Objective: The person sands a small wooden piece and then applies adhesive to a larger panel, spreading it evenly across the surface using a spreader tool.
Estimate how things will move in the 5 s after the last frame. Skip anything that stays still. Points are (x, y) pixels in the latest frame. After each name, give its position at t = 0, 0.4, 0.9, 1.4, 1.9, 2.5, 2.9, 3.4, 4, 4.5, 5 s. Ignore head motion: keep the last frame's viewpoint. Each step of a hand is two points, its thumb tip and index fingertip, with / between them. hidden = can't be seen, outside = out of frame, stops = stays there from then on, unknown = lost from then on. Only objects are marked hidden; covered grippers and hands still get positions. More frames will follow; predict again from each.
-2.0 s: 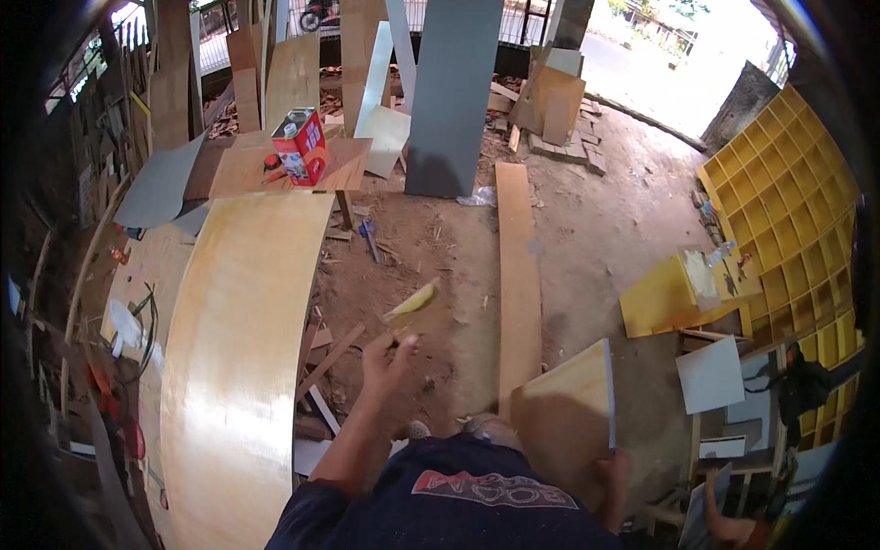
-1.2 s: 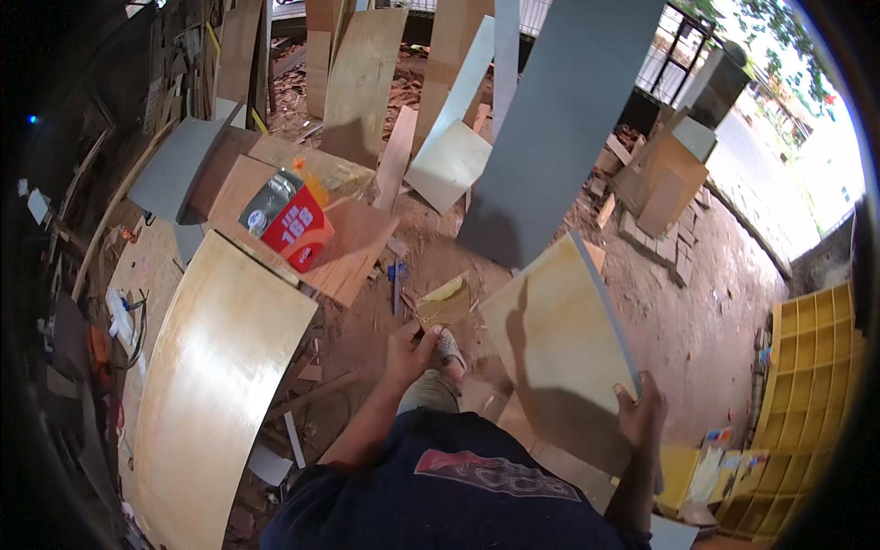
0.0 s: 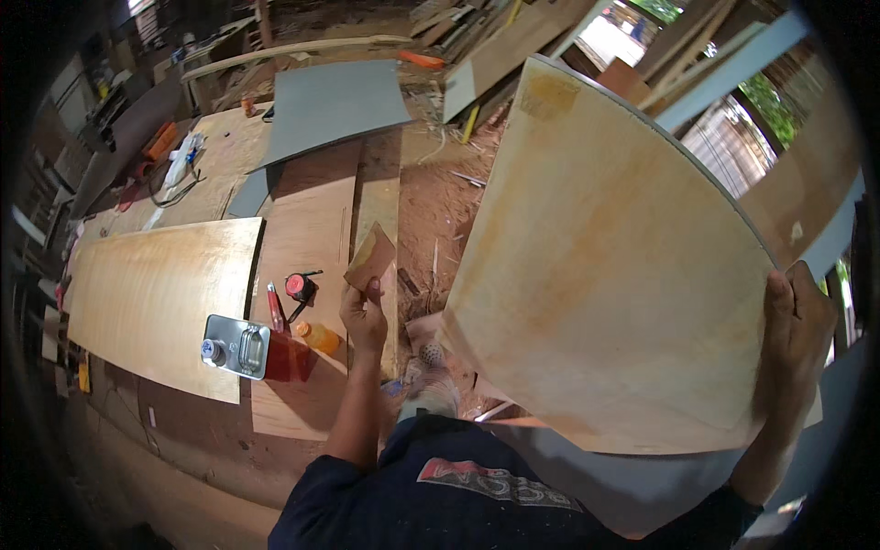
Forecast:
square plywood panel: (612, 275) (599, 158) (583, 92) (533, 57) (477, 13) (414, 21) (409, 32) (417, 31) (405, 91) (388, 116) (314, 83)
small brown glue spreader: (370, 257) (356, 164) (381, 134) (399, 141) (308, 28) outside hidden hidden hidden hidden outside
square gray laminate sheet: (335, 107) (335, 107) (335, 107) (330, 116) (308, 89) (283, 62) (281, 43) (299, 34) (325, 15) (328, 13) (348, 9)
left hand: (374, 282)/(374, 275) (364, 182)/(363, 180) (374, 150)/(373, 147) (385, 140)/(386, 140) (318, 33)/(315, 42) outside outside outside outside outside outside
right hand: (780, 265)/(790, 310) (751, 120)/(758, 140) (693, 22)/(696, 37) (621, 20)/(642, 39) outside outside outside (419, 26)/(419, 36) (399, 85)/(410, 93) (386, 111)/(392, 103) (447, 165)/(445, 174)

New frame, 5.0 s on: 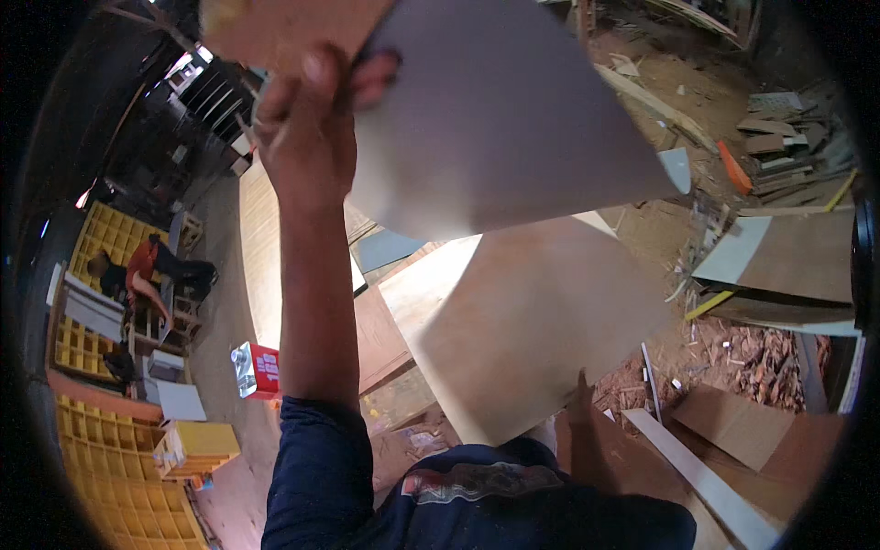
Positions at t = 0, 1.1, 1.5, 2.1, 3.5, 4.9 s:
small brown glue spreader: (296, 30) (343, 456) (299, 396) (433, 382) (436, 362) (436, 362)
square gray laminate sheet: (502, 131) (509, 305) (515, 299) (484, 313) (496, 306) (491, 288)
left hand: (316, 72)/(333, 46) (405, 437)/(412, 432) (363, 393)/(371, 395) (455, 395)/(451, 396) (424, 391)/(434, 385) (482, 367)/(479, 349)
right hand: (585, 376)/(585, 375) (581, 363)/(569, 362) (581, 351)/(585, 359) (504, 371)/(506, 364) (583, 366)/(580, 371) (552, 340)/(559, 327)

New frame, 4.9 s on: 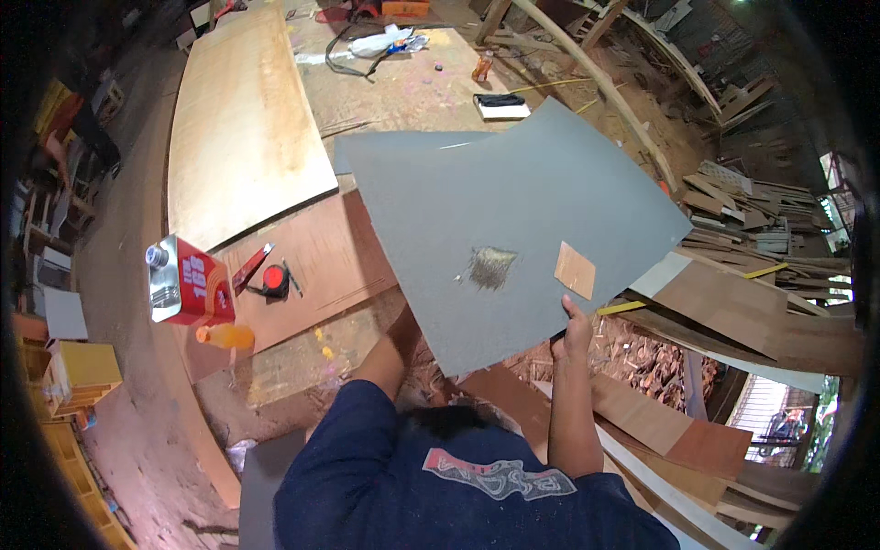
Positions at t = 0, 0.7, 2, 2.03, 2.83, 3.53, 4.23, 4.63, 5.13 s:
small brown glue spreader: (575, 269) (575, 269) (575, 269) (575, 269) (575, 269) (614, 263) (601, 254) (668, 213) (676, 226)
square gray laminate sheet: (512, 231) (519, 226) (491, 235) (490, 234) (493, 230) (484, 229) (465, 224) (473, 225) (476, 227)
left hand: (451, 311)/(447, 291) (455, 337)/(449, 315) (340, 335)/(314, 325) (341, 333)/(315, 323) (408, 420)/(390, 417) (425, 358)/(410, 350) (422, 358)/(413, 364) (423, 366)/(416, 372) (422, 364)/(423, 373)
right hand: (566, 297)/(565, 287) (573, 304)/(568, 294) (507, 313)/(497, 309) (509, 312)/(499, 308) (527, 330)/(523, 343) (538, 292)/(550, 286) (534, 290)/(544, 275) (598, 236)/(598, 234) (604, 246)/(602, 245)

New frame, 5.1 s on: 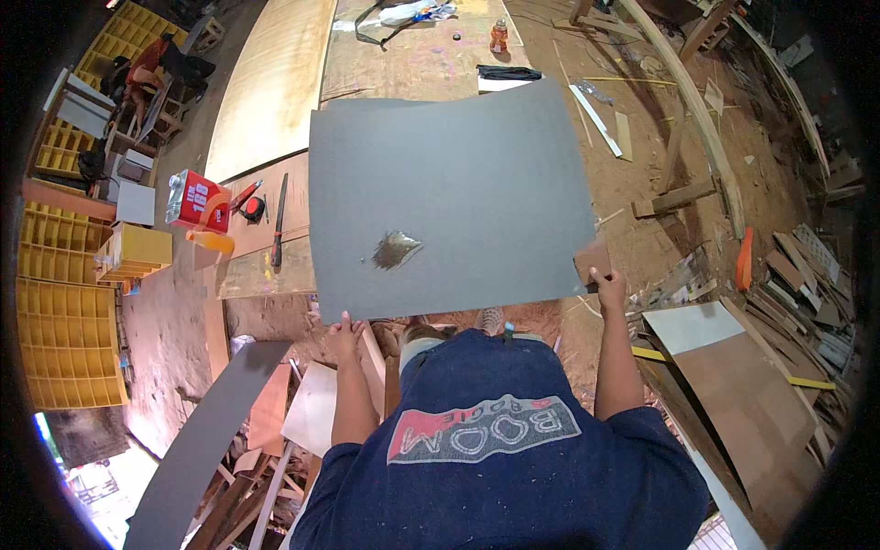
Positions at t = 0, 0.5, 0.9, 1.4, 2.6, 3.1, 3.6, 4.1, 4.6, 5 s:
small brown glue spreader: (593, 263) (605, 269) (609, 260) (615, 262) (451, 222) (389, 271) (384, 261) (346, 252) (335, 263) (346, 279)
square gray laminate sheet: (451, 203) (462, 206) stops
right hand: (592, 268)/(595, 267) (603, 275)/(606, 277) (609, 268)/(612, 268) (614, 268)/(615, 269) (476, 238)/(471, 225) (417, 288)/(407, 275) (409, 269)/(401, 262) (372, 265)/(353, 253) (361, 258)/(346, 251) (372, 281)/(363, 275)

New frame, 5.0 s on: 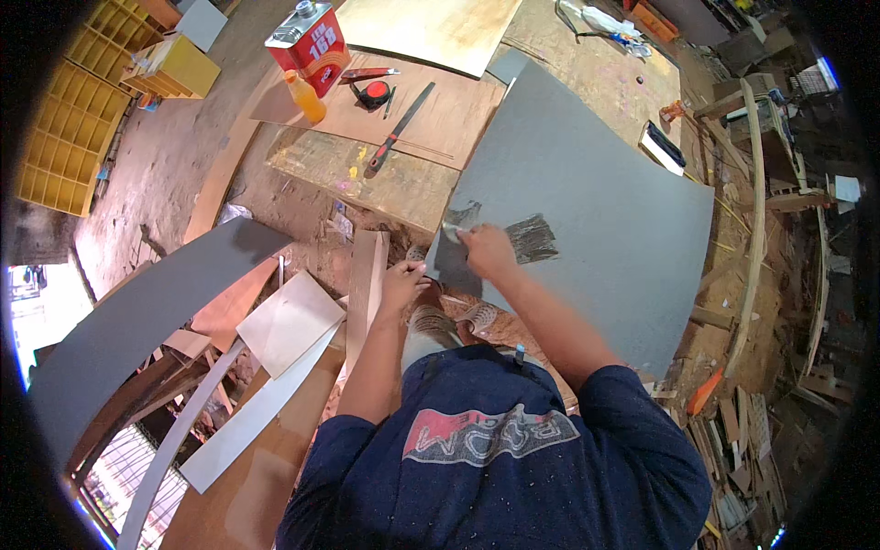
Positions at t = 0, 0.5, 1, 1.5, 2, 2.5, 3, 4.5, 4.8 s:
small brown glue spreader: (454, 231) (438, 288) (446, 248) (451, 237) (454, 256) (458, 274) (468, 274) (511, 264) (463, 240)
square gray laminate sheet: (577, 223) (579, 218) (577, 213) (580, 215) (591, 213) (593, 208) (588, 210) (565, 221) (573, 231)
left hand: (424, 265)/(424, 265) (417, 264)/(420, 266) (412, 268)/(416, 267) (419, 264)/(423, 268) (436, 249)/(430, 245) (431, 245)/(426, 246) (430, 248)/(422, 250) (418, 263)/(418, 258) (426, 265)/(426, 260)
right hand: (473, 247)/(464, 235) (455, 298)/(450, 291) (454, 262)/(442, 247) (468, 250)/(457, 236) (449, 301)/(447, 296) (467, 289)/(459, 271) (490, 284)/(471, 273) (533, 261)/(514, 261) (484, 233)/(468, 235)

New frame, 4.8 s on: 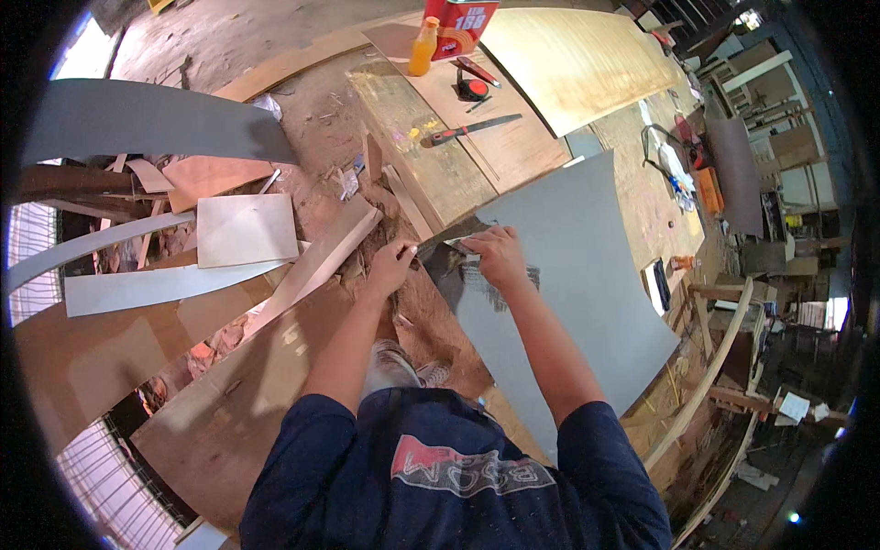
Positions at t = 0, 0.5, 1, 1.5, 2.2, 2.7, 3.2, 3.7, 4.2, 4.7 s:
small brown glue spreader: (462, 246) (472, 297) (456, 340) (455, 297) (516, 395) (536, 428) (611, 449) (476, 275) (469, 279) (523, 372)
square gray laminate sheet: (557, 296) (553, 296) (551, 294) (555, 296) (550, 284) (561, 287) (560, 294) (576, 283) (562, 287) (549, 294)
left hand: (414, 248)/(415, 245) (413, 245)/(413, 242) (412, 246)/(412, 245) (411, 244)/(412, 241) (392, 239)/(387, 236) (391, 233)/(389, 234) (399, 241)/(397, 240) (408, 243)/(407, 241) (404, 239)/(401, 239) (395, 238)/(393, 236)
right hand: (484, 251)/(469, 245) (492, 300)/(476, 294) (466, 335)/(446, 331) (469, 304)/(456, 304) (520, 409)/(517, 404) (530, 440)/(531, 434) (623, 448)/(623, 439) (482, 294)/(474, 279) (484, 281)/(471, 279) (536, 380)/(526, 375)

